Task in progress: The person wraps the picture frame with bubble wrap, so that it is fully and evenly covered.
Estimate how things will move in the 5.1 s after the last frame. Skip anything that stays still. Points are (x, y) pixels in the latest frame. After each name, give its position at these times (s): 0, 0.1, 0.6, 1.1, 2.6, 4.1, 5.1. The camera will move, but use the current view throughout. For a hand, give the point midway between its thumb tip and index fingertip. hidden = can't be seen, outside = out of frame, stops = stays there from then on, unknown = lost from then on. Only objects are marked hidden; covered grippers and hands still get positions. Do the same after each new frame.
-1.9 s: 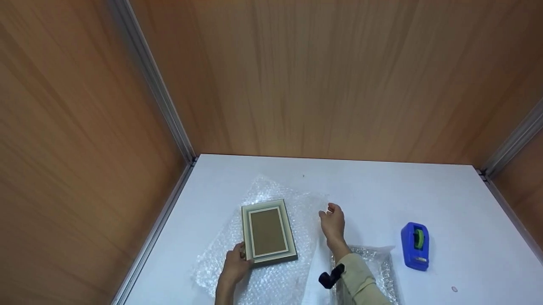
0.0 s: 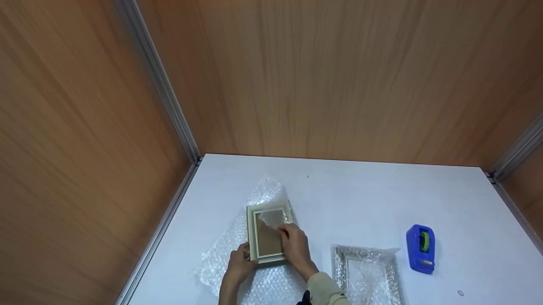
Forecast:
clear bubble wrap sheet: (262, 247) (262, 247) (262, 248) (262, 248) (269, 244) (273, 241) (272, 241)
left hand: (249, 253) (249, 253) (248, 252) (211, 249) (256, 236) (279, 253) (275, 254)
right hand: (275, 230) (274, 231) (272, 236) (271, 239) (272, 240) (278, 237) (278, 257)

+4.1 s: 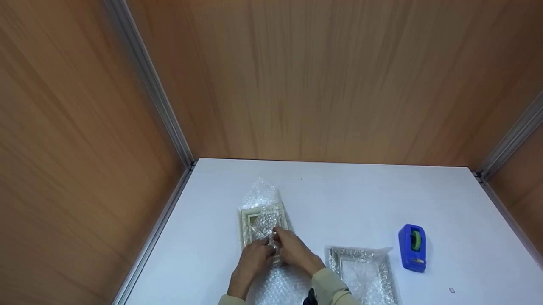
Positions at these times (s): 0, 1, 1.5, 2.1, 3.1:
left hand: (274, 255) (270, 256) (269, 256) (270, 254) (261, 225)
right hand: (273, 239) (273, 259) (277, 298) (281, 302) (273, 246)

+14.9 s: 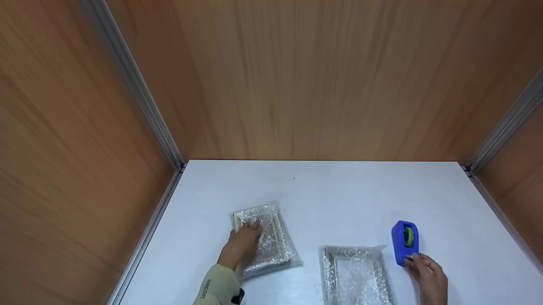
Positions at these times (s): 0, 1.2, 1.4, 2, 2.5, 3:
strip of clear tape: hidden (412, 259) (412, 261) (412, 261) (414, 264) (385, 253)

